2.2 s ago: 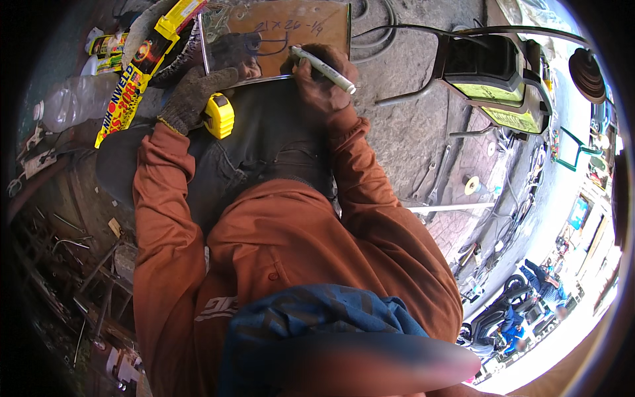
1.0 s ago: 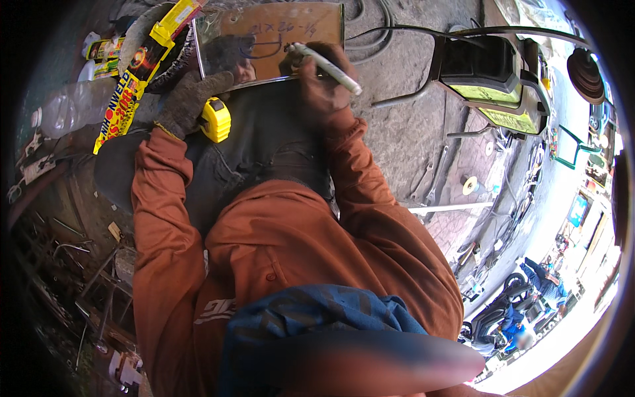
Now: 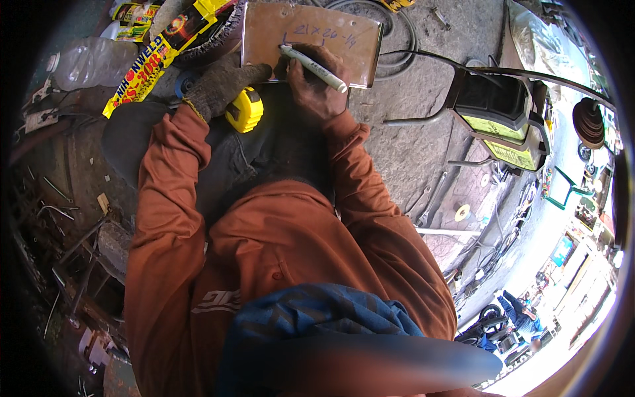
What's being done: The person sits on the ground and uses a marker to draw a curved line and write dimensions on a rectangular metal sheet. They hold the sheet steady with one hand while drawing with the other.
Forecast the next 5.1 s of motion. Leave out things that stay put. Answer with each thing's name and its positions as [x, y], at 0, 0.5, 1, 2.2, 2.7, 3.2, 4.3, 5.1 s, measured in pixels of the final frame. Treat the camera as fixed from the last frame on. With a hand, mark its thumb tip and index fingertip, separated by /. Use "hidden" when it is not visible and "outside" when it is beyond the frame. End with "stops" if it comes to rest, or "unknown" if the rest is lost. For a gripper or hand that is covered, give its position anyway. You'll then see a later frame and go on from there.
white marker pen: [315, 68] [326, 68] [338, 86] [324, 80] [320, 77] [323, 77] [330, 80] [331, 82]
left hand: [265, 72]/[265, 69] [260, 75]/[262, 72] [247, 87]/[269, 62] [264, 67]/[259, 68] [262, 68]/[258, 70] [264, 71]/[259, 73] [253, 75]/[261, 69] [252, 78]/[261, 67]
right hand: [291, 65]/[293, 51] [306, 62]/[308, 49] [322, 78]/[327, 64] [307, 76]/[308, 61] [305, 71]/[305, 59] [307, 71]/[308, 58] [312, 72]/[315, 61] [317, 73]/[320, 62]

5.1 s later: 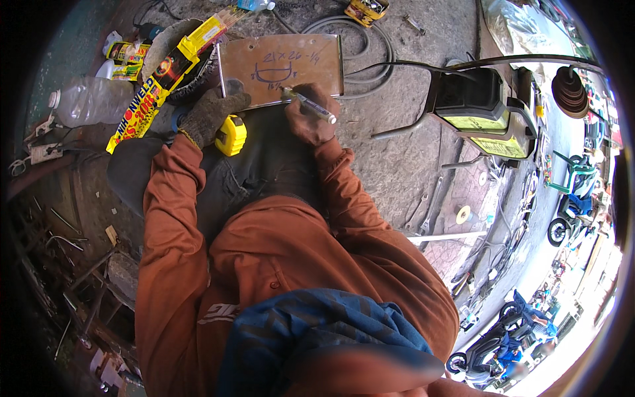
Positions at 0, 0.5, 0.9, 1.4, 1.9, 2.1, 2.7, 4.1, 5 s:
rectangular shiny metal sheet: [281, 69] [287, 66] [304, 63] [310, 62] [287, 61] stops
white marker pen: [310, 105] [439, 141] [392, 301] [358, 129] [350, 110] [347, 110] [346, 111] [347, 97] [354, 87]
yellow tape measure: [230, 135] [233, 132] [240, 128] [250, 124] [233, 123] stops
left hand: [239, 110]/[246, 99] [245, 94]/[245, 97] [245, 71]/[250, 77] [252, 72]/[255, 67] [241, 84]/[238, 70] [232, 83]/[237, 69] [230, 74]/[233, 69] [231, 75]/[232, 75] [239, 76]/[238, 75]
right hand: [296, 99]/[297, 89] [439, 153]/[445, 94] [398, 374]/[356, 348] [333, 120]/[331, 102] [340, 101]/[345, 95] [337, 100]/[342, 94] [333, 101]/[339, 95] [334, 89]/[339, 83] [342, 81]/[347, 75]

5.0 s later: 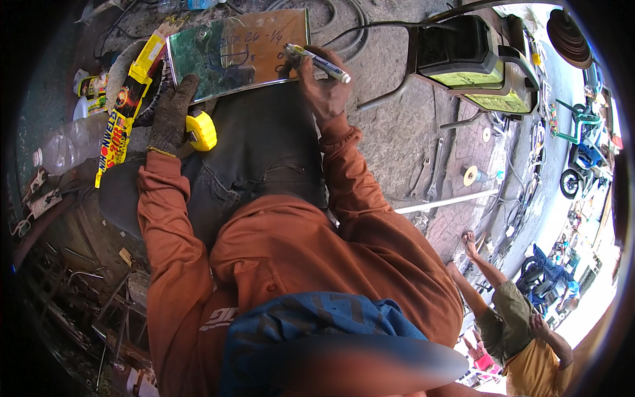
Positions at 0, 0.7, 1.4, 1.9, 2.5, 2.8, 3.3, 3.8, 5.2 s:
white marker pen: [319, 63] [311, 60] [312, 69] [309, 69] [305, 67] [313, 78] [307, 68] stops
left hand: [196, 83]/[197, 80] [188, 79]/[195, 76] [189, 98]/[189, 78] [188, 84]/[195, 85] [186, 85]/[191, 85] [192, 102]/[192, 85] stops
right hand: [303, 59]/[307, 51] [296, 59]/[300, 49] [297, 68]/[303, 53] [297, 68]/[300, 53] [293, 67]/[297, 53] [295, 75]/[297, 64] [292, 67]/[295, 54] stops

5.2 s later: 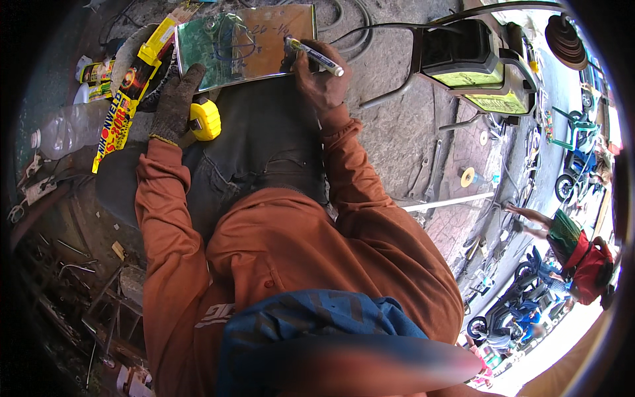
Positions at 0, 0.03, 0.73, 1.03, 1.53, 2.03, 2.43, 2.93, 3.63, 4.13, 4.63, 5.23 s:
rectangular shiny metal sheet: [246, 46] [246, 45] [247, 45] [247, 43] [246, 43] [246, 44] [240, 38] outside [403, 69] [427, 132] [514, 159] hidden
white marker pen: [315, 57] [315, 57] [348, 63] [323, 60] [326, 60] [355, 64] [327, 56] [390, 52] [445, 140] [440, 206] [502, 248] [530, 283]
yellow tape measure: [205, 120] [205, 120] [205, 120] [203, 120] [203, 120] [202, 122] [188, 125] [230, 73] [304, 104] [335, 120] [417, 110] hidden
left hand: [193, 87]/[198, 68] [194, 87]/[199, 69] [203, 80]/[201, 70] [196, 65]/[201, 61] [195, 67]/[201, 66] [196, 71]/[199, 66] [183, 73]/[193, 70] [257, 2]/[262, 18] [353, 57]/[345, 71] [391, 110]/[378, 120] [493, 124]/[468, 134] unknown
right hand: [300, 55]/[304, 46] [300, 55]/[304, 47] [330, 53]/[333, 45] [310, 57]/[313, 45] [312, 55]/[316, 42] [339, 50]/[339, 40] [310, 41]/[311, 38] [395, 32]/[383, 16] [450, 123]/[453, 114] [446, 188]/[454, 185] [512, 229]/[517, 226] [548, 275]/[556, 272]

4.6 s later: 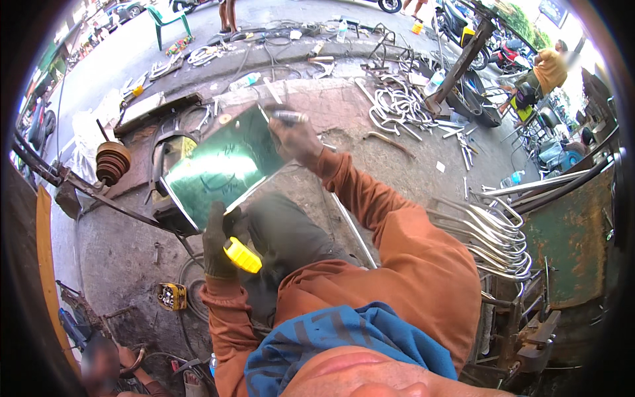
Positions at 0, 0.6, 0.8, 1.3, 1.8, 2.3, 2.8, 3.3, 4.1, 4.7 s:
rectangular shiny metal sheet: [224, 167] [128, 109] [127, 88] [212, 163] [205, 186] [212, 185] [237, 187] [254, 171] [292, 192] [302, 207]
white marker pen: [288, 116] [290, 101] [350, 167] [297, 259] [287, 264] [259, 166] [218, 306] [254, 286] [343, 176] [351, 196]
yellow tape measure: [242, 255] [115, 221] [115, 203] [227, 255] [235, 264] [243, 266] [263, 260] [276, 247] [289, 256] [289, 265]
left hand: [217, 203]/[233, 213] [97, 154]/[108, 157] [93, 142]/[105, 143] [190, 204]/[210, 210] [195, 226]/[210, 228] [201, 219]/[219, 218] [226, 220]/[240, 219] [243, 209]/[259, 210] [277, 214]/[283, 215] [288, 233]/[293, 228]
right hand: [269, 121]/[264, 114] [273, 91]/[266, 78] [342, 198]/[334, 174] [346, 273]/[330, 265] [298, 279]/[282, 273] [338, 179]/[309, 231] [264, 328]/[212, 332] [297, 319]/[252, 315] [331, 176]/[327, 169] [341, 190]/[336, 191]

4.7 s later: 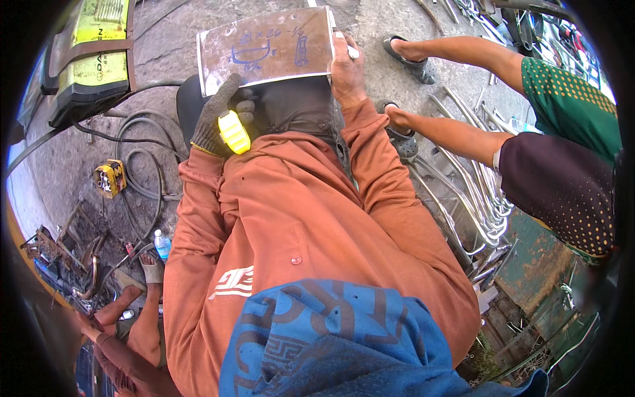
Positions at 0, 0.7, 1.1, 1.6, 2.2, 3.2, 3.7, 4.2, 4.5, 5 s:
rectangular shiny metal sheet: [266, 49] [259, 55] [249, 62] stops
white marker pen: [348, 48] [398, 62] [337, 80] [335, 82] [335, 84] [334, 85] [336, 86] [332, 85] stops
left hand: [237, 86]/[247, 78] [233, 95]/[238, 93] [221, 111]/[224, 96] [217, 100]/[228, 99] [220, 97]/[223, 103] [220, 101]/[223, 104] [221, 101]/[224, 105] [223, 99]/[222, 103] [224, 111]/[223, 96] [224, 101]/[225, 100]
right hand: [334, 35]/[326, 34] [395, 48]/[388, 33] [318, 72]/[315, 63] [313, 72]/[316, 62] [319, 73]/[318, 63] [315, 74]/[316, 66] [314, 76]/[316, 67] [311, 77]/[312, 69] stops

